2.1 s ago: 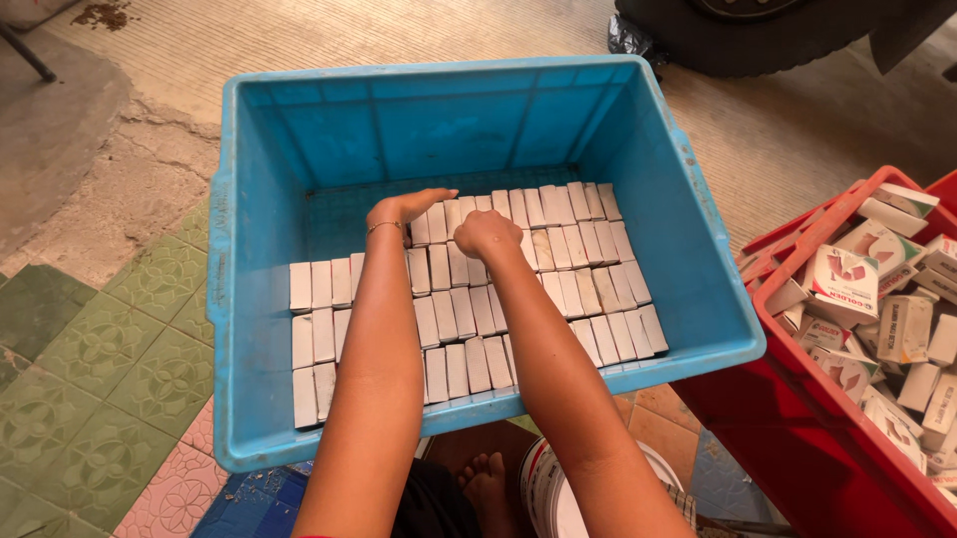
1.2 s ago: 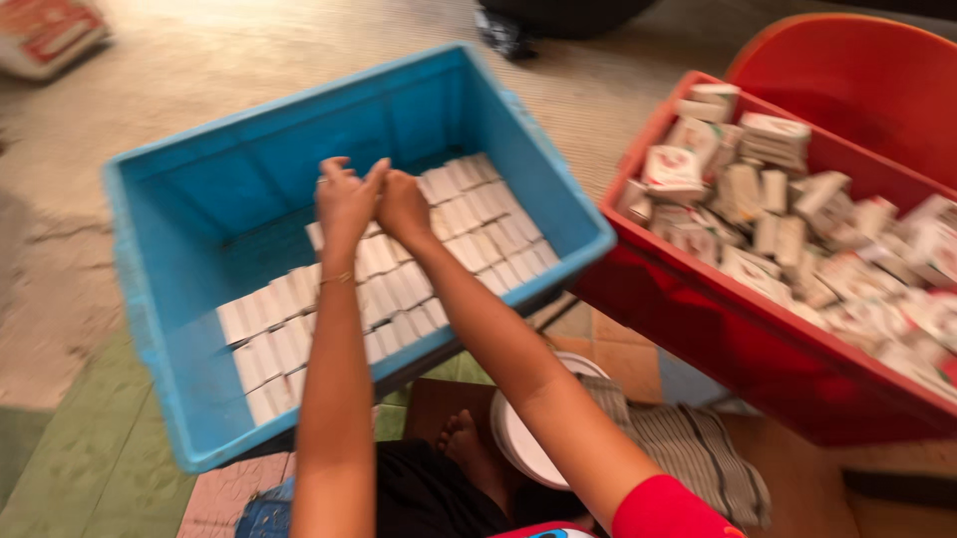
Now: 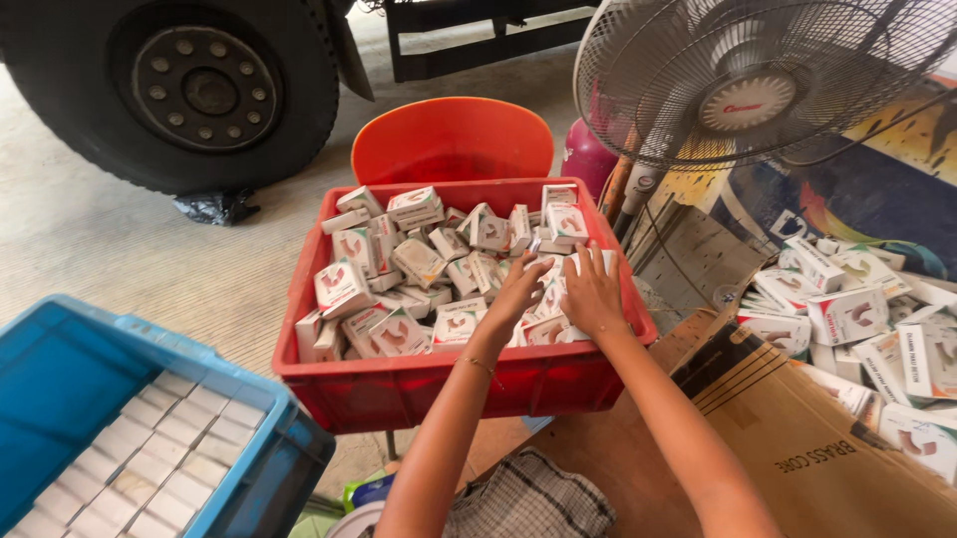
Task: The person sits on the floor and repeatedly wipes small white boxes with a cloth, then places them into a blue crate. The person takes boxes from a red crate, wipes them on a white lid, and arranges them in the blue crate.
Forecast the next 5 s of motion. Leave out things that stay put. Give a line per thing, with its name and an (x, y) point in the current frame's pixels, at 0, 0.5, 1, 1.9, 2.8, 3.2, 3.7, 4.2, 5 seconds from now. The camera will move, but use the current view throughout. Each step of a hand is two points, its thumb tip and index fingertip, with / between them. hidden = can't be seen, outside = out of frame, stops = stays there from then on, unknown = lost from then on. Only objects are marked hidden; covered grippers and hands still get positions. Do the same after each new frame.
small white printed box: (592, 266) (590, 269) (590, 249) (529, 271) outside outside outside outside outside
left hand: (553, 259)/(536, 256) (585, 264)/(556, 282) (579, 255)/(567, 265) (517, 289)/(499, 264) outside outside outside outside outside
right hand: (566, 295)/(568, 262) (600, 293)/(594, 266) (575, 279)/(596, 248) (547, 306)/(556, 270) outside outside outside outside outside

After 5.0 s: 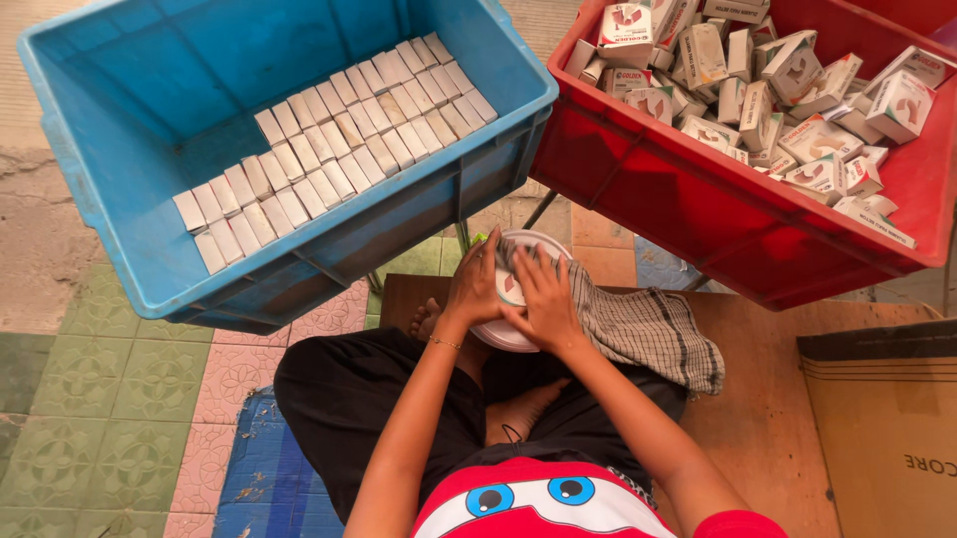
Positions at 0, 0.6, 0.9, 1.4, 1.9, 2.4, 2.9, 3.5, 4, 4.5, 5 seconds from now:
left hand: (522, 311)/(498, 228) (521, 305)/(508, 233) (529, 307)/(508, 232) (522, 321)/(520, 249) stops
right hand: (497, 308)/(512, 256) (509, 293)/(510, 261) (507, 290)/(511, 252) (508, 325)/(507, 287) (495, 337)/(498, 291) (527, 312)/(533, 273) (529, 316)/(528, 280) (503, 315)/(509, 272) (489, 315)/(501, 268) (510, 338)/(500, 294) (519, 339)/(507, 296)

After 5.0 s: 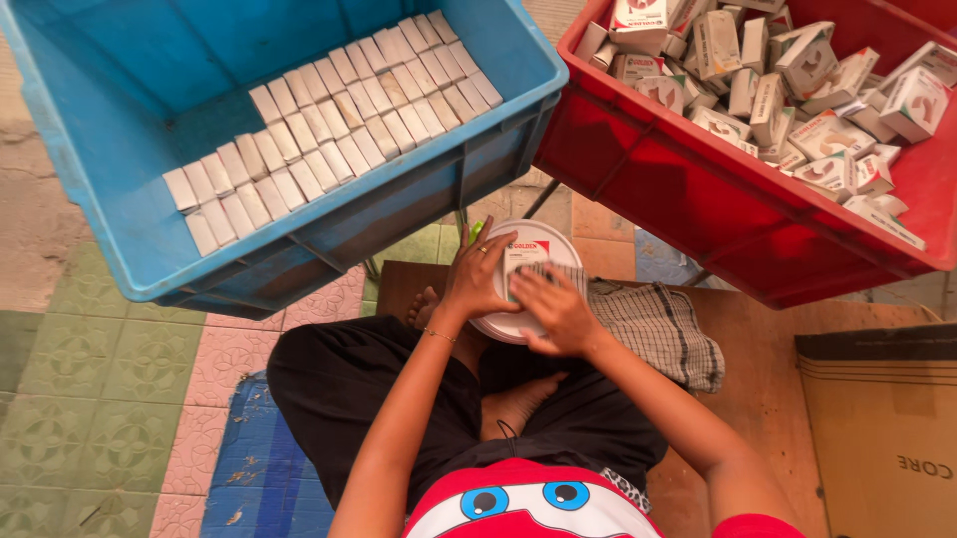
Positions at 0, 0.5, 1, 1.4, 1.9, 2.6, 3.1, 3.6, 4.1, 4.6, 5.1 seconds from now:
right hand: (518, 331)/(508, 286) (532, 285)/(516, 270) (525, 307)/(508, 298) (529, 305)/(516, 272) (522, 328)/(511, 300) (512, 311)/(513, 283) (501, 297)/(515, 252) (518, 304)/(517, 274) (510, 336)/(511, 297) (514, 296)/(518, 260) (482, 333)/(501, 274)

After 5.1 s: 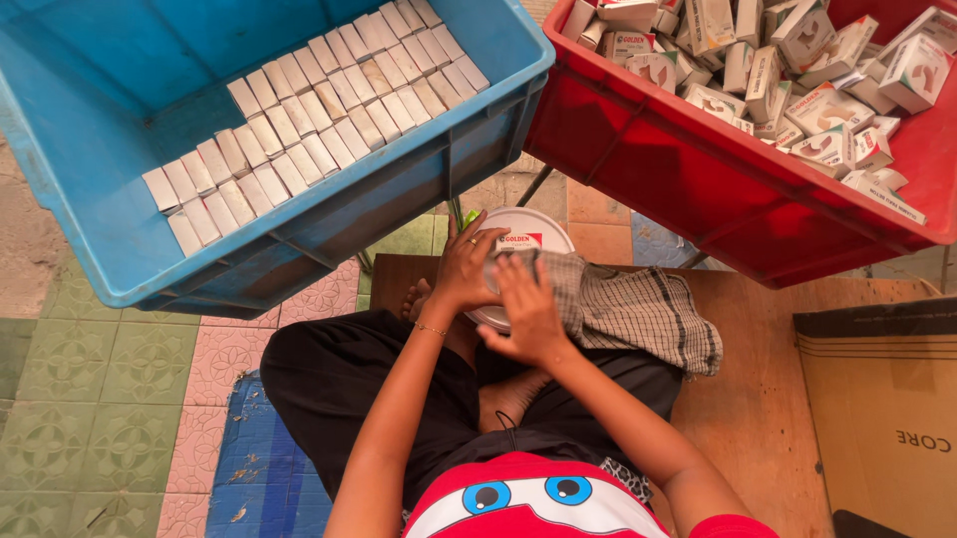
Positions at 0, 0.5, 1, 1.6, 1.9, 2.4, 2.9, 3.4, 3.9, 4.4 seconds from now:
small white printed box: (517, 262) (520, 259) (520, 262) (520, 268) (520, 268) (535, 276) (531, 264) (514, 269) (517, 274) (518, 262)
checkered cloth: (636, 311) (645, 310) (647, 311) (652, 311) (640, 309) (657, 315) (663, 311) (646, 313) (642, 305) (633, 303)
left hand: (517, 304)/(509, 233) (516, 300)/(509, 231) (512, 302)/(510, 233) (516, 308)/(509, 237) (506, 311)/(509, 239) (563, 324)/(543, 223) (543, 307)/(536, 231) (531, 309)/(517, 234) (529, 312)/(519, 237) (524, 312)/(521, 236)
right hand: (475, 327)/(492, 267) (497, 308)/(508, 258) (509, 325)/(509, 282) (537, 269)/(534, 246) (509, 317)/(504, 299) (574, 297)/(570, 292) (569, 300)/(561, 293) (539, 305)/(515, 285) (547, 292)/(510, 261) (539, 343)/(498, 303)

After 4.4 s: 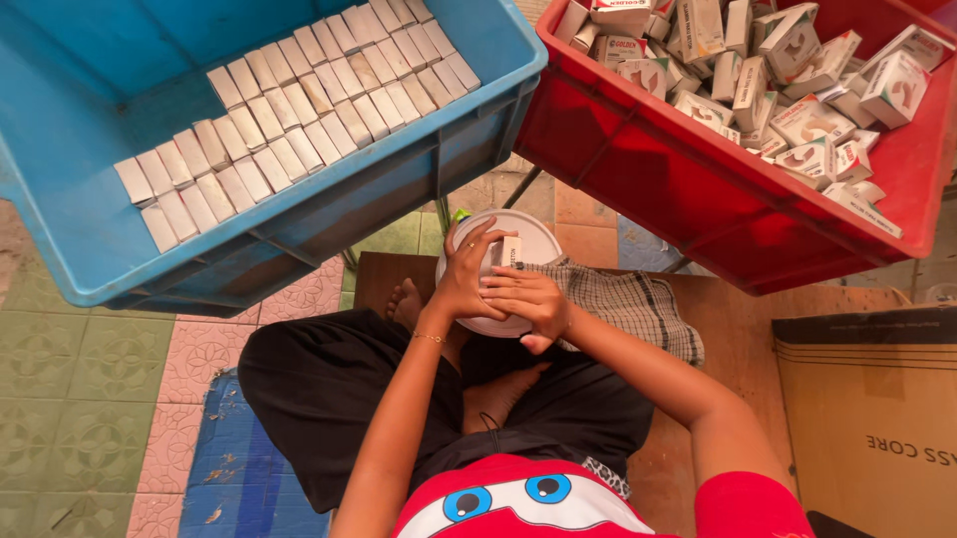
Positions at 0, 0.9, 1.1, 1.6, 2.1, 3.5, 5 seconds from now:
right hand: (525, 347)/(484, 305) (512, 331)/(495, 279) (510, 328)/(495, 286) (501, 344)/(485, 296) (513, 312)/(514, 253) (516, 307)/(501, 251) (538, 328)/(525, 278)

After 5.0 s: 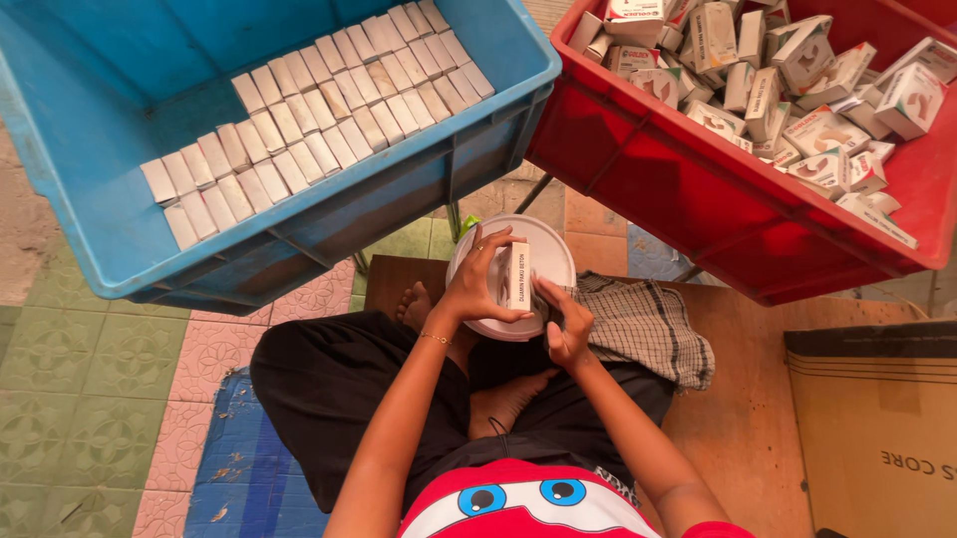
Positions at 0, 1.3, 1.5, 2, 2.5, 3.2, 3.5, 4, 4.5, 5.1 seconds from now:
left hand: (529, 320)/(520, 240) (492, 322)/(490, 247) (503, 314)/(502, 242) (505, 304)/(501, 241) (511, 315)/(503, 241) (510, 312)/(501, 241) (505, 318)/(502, 241) (508, 310)/(496, 240) (511, 321)/(498, 243) (505, 312)/(497, 245)
right hand: (551, 330)/(539, 281) (504, 314)/(502, 276) (492, 335)/(492, 293) (484, 291)/(498, 244) (484, 325)/(488, 275) (503, 309)/(492, 283) (504, 337)/(528, 287) (532, 287)/(551, 249) (489, 305)/(505, 256) (488, 300)/(506, 243)

